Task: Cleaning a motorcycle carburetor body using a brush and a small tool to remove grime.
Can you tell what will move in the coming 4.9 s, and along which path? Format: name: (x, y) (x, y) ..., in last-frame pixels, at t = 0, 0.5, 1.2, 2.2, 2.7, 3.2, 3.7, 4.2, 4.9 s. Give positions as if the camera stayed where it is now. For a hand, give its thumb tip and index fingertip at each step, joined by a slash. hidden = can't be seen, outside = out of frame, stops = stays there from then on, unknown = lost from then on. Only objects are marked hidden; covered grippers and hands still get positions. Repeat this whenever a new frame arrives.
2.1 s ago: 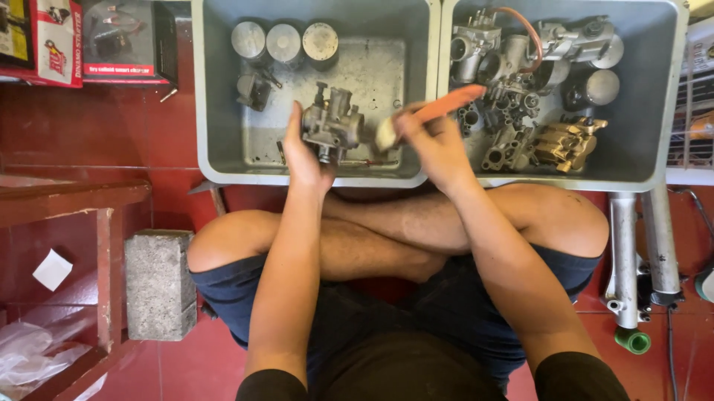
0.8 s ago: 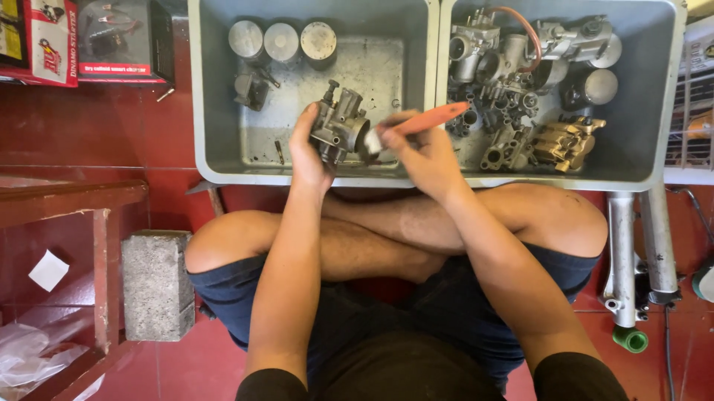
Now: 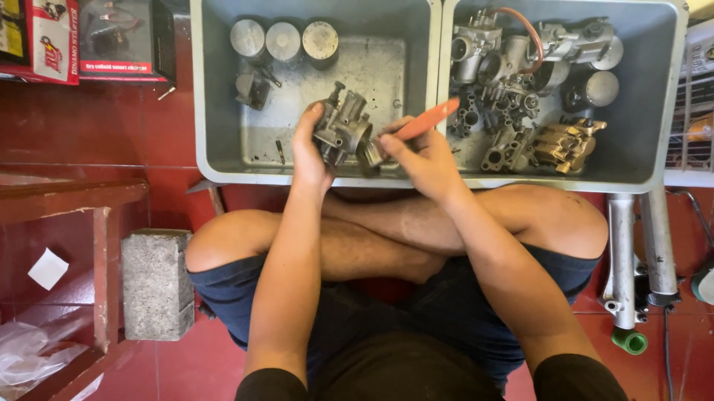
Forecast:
left hand: (316, 103)/(322, 102) (310, 106)/(325, 105) (308, 108)/(323, 105) (321, 110)/(332, 102) (315, 110)/(326, 104) (313, 110)/(323, 105) (311, 107)/(321, 106) (305, 105)/(320, 104) (297, 109)/(324, 104)

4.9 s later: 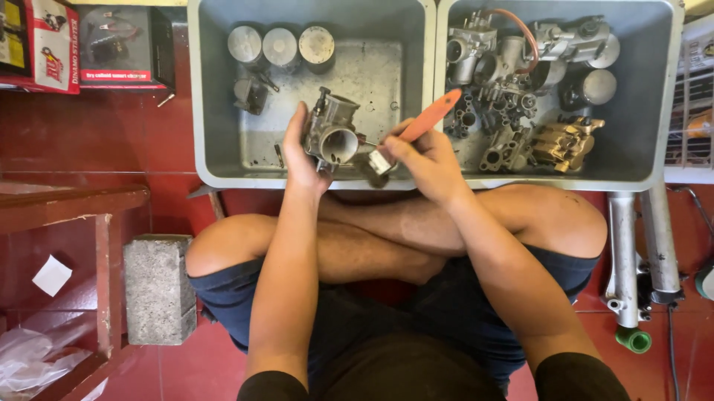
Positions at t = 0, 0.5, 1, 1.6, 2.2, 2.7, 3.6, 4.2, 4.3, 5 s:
grey metal carburetor body: (332, 130) (338, 139) (350, 153) (348, 149) (355, 149) (356, 144) (357, 129) (368, 142) stops
orange-handled paintbrush: (414, 131) (419, 135) (446, 113) (440, 113) (441, 111) (424, 121) (456, 102) (455, 104) (461, 103) (452, 110)
left hand: (296, 109)/(324, 104) (308, 110)/(332, 110) (324, 115)/(343, 112) (327, 123)/(331, 115) (338, 135)/(341, 126) (340, 136)/(338, 123) (347, 95)/(334, 107) (354, 117)/(360, 123) stops
right hand: (386, 139)/(385, 147) (385, 139)/(385, 134) (421, 120)/(420, 120) (416, 117)/(417, 126) (421, 114)/(422, 127) (411, 130)/(397, 121) (445, 88)/(419, 92) (436, 92)/(433, 109) (449, 84)/(439, 97) (434, 97)/(428, 108)

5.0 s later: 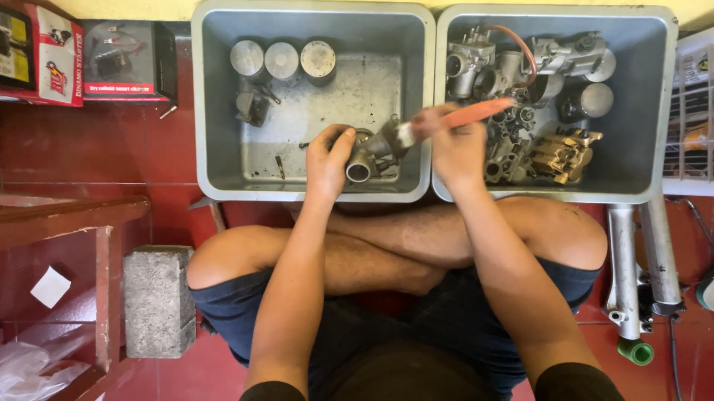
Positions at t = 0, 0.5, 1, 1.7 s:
orange-handled paintbrush: (446, 121) (465, 116) (427, 139) (421, 142)
right hand: (428, 109)/(422, 119) (451, 98)/(440, 112) (397, 132)/(398, 138) (395, 138)/(398, 155)

